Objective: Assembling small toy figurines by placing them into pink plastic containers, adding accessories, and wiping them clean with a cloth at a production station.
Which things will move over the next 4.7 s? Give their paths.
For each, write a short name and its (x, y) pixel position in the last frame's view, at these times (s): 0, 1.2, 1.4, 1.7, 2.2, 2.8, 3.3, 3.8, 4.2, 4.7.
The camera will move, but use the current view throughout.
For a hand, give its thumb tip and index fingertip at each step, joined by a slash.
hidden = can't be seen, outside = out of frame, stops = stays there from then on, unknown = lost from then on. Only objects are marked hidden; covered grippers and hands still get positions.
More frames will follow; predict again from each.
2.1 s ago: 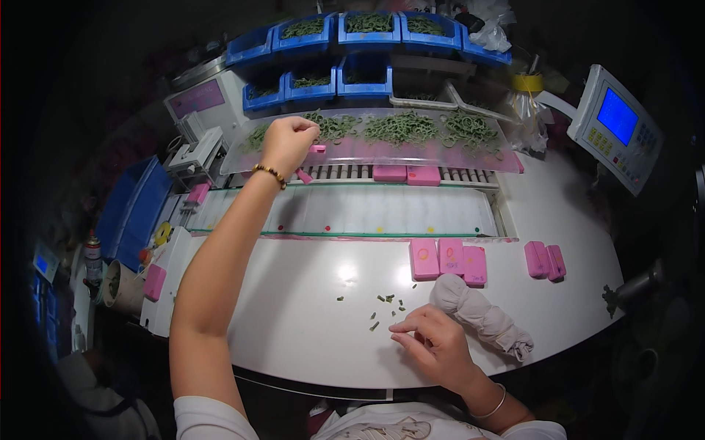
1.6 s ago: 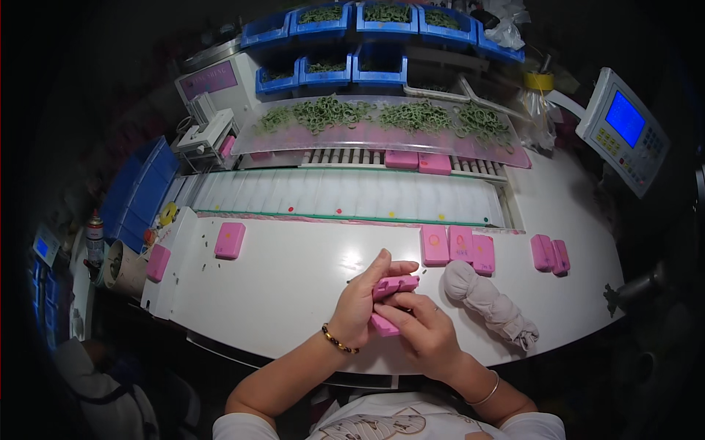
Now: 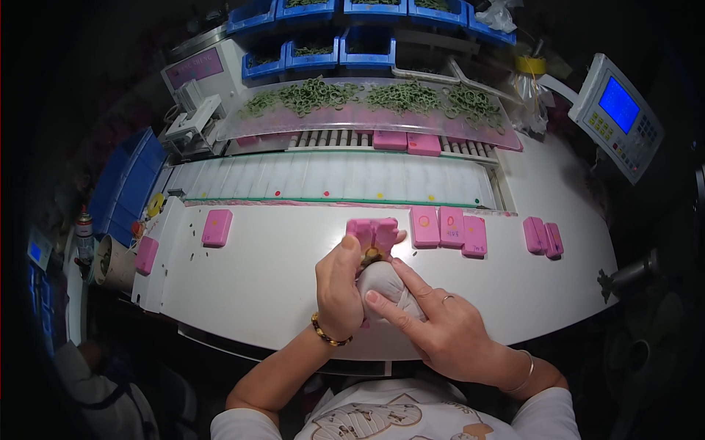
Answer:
pink rubber mold: (371, 244) (405, 283) (410, 290) (412, 279) (418, 309) (295, 161) (267, 163) stops
pink rubber mold with blue core: (217, 227) (217, 227) (217, 227) (217, 227) (217, 227) (217, 227) (216, 226) (390, 294) (404, 279) (392, 308)
rolled white cloth pouch: (394, 297) (489, 284) stops
small green molded piece: hidden hidden hidden hidden hidden hidden hidden hidden (425, 267) (396, 285)
left hand: (344, 237)/(388, 236) (370, 255)/(382, 252) (396, 281)/(405, 268) (399, 293)/(402, 275) (398, 337)/(410, 296) (316, 171)/(295, 164) (234, 226)/(205, 211) (397, 330)/(405, 257) (404, 322)/(392, 263) (380, 256)/(412, 274)
right hand: (424, 319)/(383, 293) (421, 318)/(412, 308) (427, 308)/(422, 301) (420, 292)/(432, 269) (428, 313)/(431, 285) (411, 302)/(417, 263) (399, 309)/(399, 278) (378, 328)/(398, 272) (436, 269)/(436, 232) (393, 319)/(399, 259)

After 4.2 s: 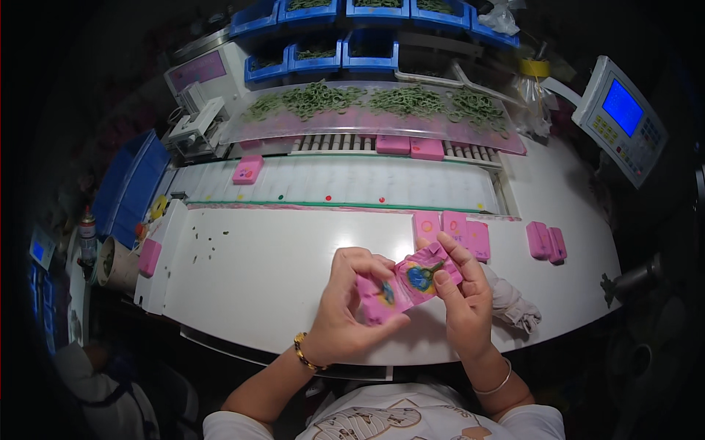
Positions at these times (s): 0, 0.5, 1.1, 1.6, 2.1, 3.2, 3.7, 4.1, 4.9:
pink rubber mold with blue core: (405, 284) (393, 313) (392, 311) (387, 306) (381, 294) (392, 344) (396, 325) (403, 325) (325, 126)
small green molded piece: (427, 272) (398, 290) (391, 302) (388, 304) (396, 296) (420, 276) (400, 277) (415, 298) hidden
left hand: (406, 326)/(394, 267) (382, 261)/(414, 278) (375, 269)/(397, 283) (363, 264)/(385, 274) (347, 255)/(377, 261) (399, 292)/(417, 294) (403, 294)/(406, 289) (400, 302)/(409, 288) (338, 111)/(334, 115)
right hand: (438, 274)/(439, 237) (395, 324)/(402, 263) (405, 301)/(410, 287) (396, 309)/(405, 297) (398, 298)/(404, 289) (425, 285)/(435, 281) (412, 301)/(420, 293) (416, 295)/(410, 294) (411, 294)/(410, 291)

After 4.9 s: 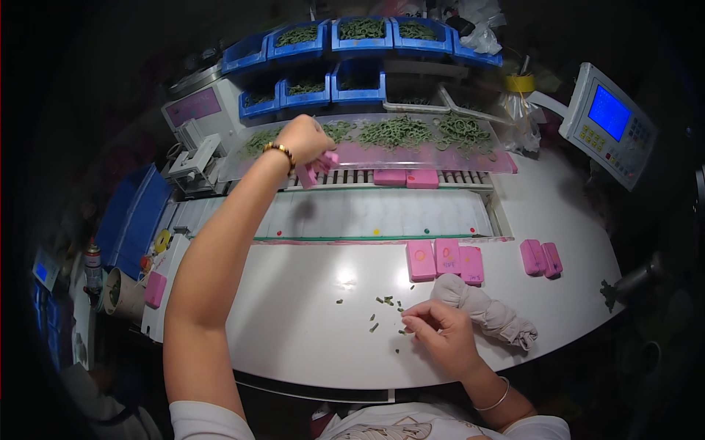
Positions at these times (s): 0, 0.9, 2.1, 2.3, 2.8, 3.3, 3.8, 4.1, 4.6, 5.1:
pink rubber mold with blue core: (315, 168) (384, 304) (366, 310) (373, 318) (380, 323) (380, 318) (366, 304) (369, 317) (389, 326) (416, 356)
rolled white cloth pouch: (485, 310) (485, 310) (437, 338) (430, 352) (413, 326) (409, 323) (413, 343) (420, 324) (487, 328) (487, 328)
left hand: (329, 148)/(325, 152) (363, 267)/(398, 276) (338, 264)/(383, 273) (342, 267)/(390, 280) (352, 275)/(393, 305) (352, 271)/(398, 285) (331, 293)/(364, 262) (332, 290)/(357, 262) (354, 279)/(393, 287) (402, 324)/(410, 324)
right hand: (407, 321)/(406, 319) (401, 335)/(388, 312) (450, 359)/(452, 314) (444, 365)/(419, 330) (428, 337)/(395, 314) (426, 334)/(394, 312) (419, 353)/(381, 335) (434, 344)/(395, 322) (438, 331)/(436, 290) (407, 322)/(419, 327)

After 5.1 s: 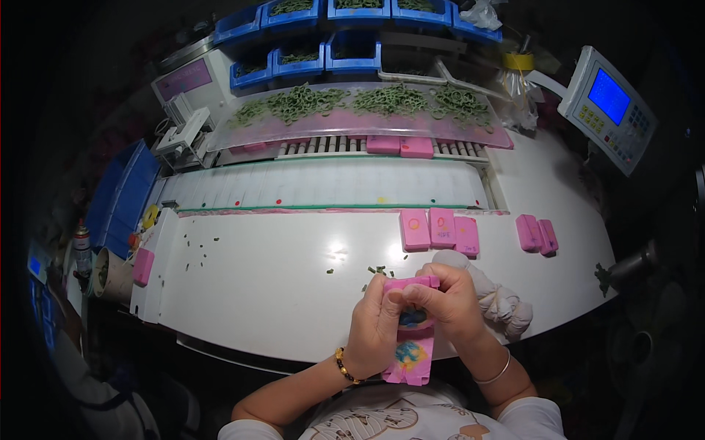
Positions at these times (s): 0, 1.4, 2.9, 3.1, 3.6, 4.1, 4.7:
pink rubber mold with blue core: (410, 329) (412, 324) (402, 308) (412, 322) (398, 300) (403, 312) (397, 309)
left hand: (395, 293)/(403, 295) (401, 316)/(406, 309) (396, 312)/(393, 273) (404, 322)/(398, 283) (392, 298)/(380, 264) (392, 309)/(379, 275) (390, 307)/(378, 268)
right hand: (400, 292)/(413, 297) (423, 332)/(433, 309) (414, 299)/(407, 283) (417, 300)/(418, 291) (407, 296)/(402, 279) (406, 297)/(401, 282) (415, 285)/(407, 278)

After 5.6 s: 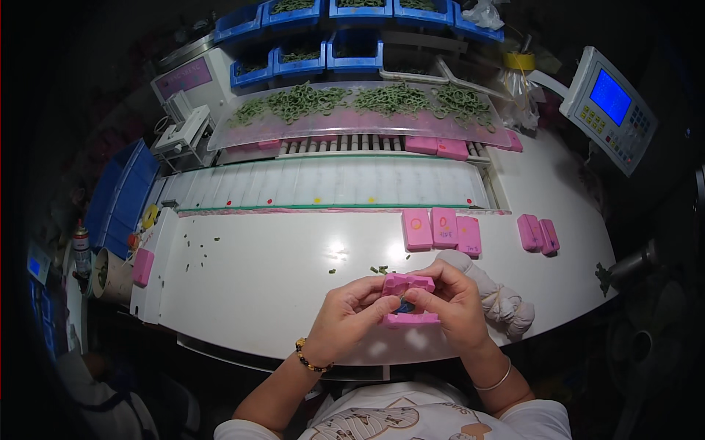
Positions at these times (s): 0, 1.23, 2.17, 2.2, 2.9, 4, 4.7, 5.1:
pink rubber mold with blue core: (410, 301) (411, 279) (277, 170) stops
rolled white cloth pouch: (492, 296) (492, 296) (475, 282) (475, 283) (554, 252) (472, 280) stops
pink mold with orange circle: (416, 229) (416, 229) (416, 229) (416, 229) (418, 216) (259, 234) stops
pink mold with orange circle and blue writing: (444, 227) (444, 227) (444, 227) (444, 227) (448, 218) (285, 233) stops
pink mold with faint yellow mark: (468, 235) (468, 235) (468, 235) (468, 235) (472, 229) (315, 231) (310, 235) (310, 235)
pink mold with band: (530, 232) (530, 232) (530, 232) (530, 232) (522, 235) (335, 244) stops
pink mold with band: (549, 236) (549, 236) (549, 236) (549, 236) (540, 231) (368, 244) stops
pink rubber mold with yellow cavity: (452, 147) (452, 147) (452, 147) (452, 147) (452, 147) (452, 147) (454, 148) (428, 230)
left hand: (393, 301)/(399, 286) (403, 308)/(380, 281) (346, 197)/(331, 167) (364, 206)/(353, 172) (467, 250)/(470, 210) (329, 241)/(330, 221) (391, 299)/(395, 271) (386, 269)/(386, 238)
right hand: (409, 296)/(409, 280) (410, 288)/(425, 268) (467, 307)/(474, 264) (468, 307)/(474, 265) (541, 236)/(551, 229) (451, 238)/(456, 230) (439, 158)/(468, 146) (438, 256)/(436, 218)

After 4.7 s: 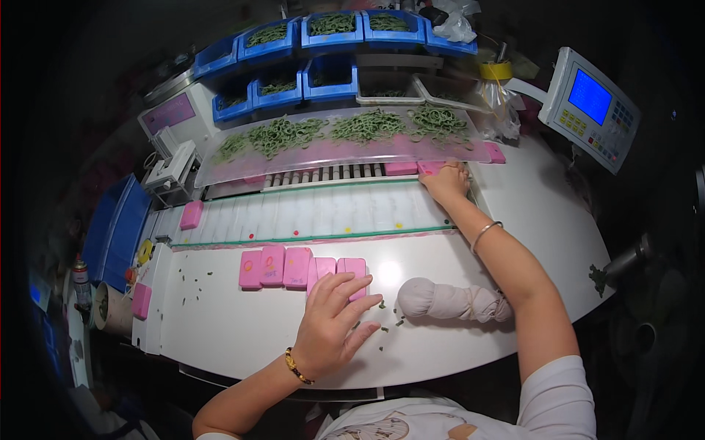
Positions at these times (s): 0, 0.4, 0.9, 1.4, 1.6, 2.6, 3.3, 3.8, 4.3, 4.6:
pink rubber mold with yellow cavity: (434, 167) (402, 260) (388, 343) (375, 337) (371, 335) (355, 317) (362, 320) (366, 345) (359, 332) (363, 331)
small green molded piece: hidden hidden hidden hidden hidden (352, 305) (356, 317) (387, 290) (369, 295) (370, 300)
left hand: (376, 326)/(377, 299) (367, 298)/(367, 267) (374, 358)/(389, 325) (374, 355)/(379, 328) (371, 339)/(372, 327) (333, 269)/(359, 281) (335, 273)/(345, 280) (366, 295)/(371, 287) (366, 302)/(362, 297) (370, 307)/(367, 301)
right hand: (420, 179)/(449, 164) (418, 281)/(411, 246) (397, 333)/(387, 349) (391, 339)/(375, 342) (386, 339)/(374, 344) (381, 333)/(385, 307) (374, 320)/(372, 312) (395, 284)/(397, 283) (396, 295)/(390, 278) (394, 295)/(395, 289)

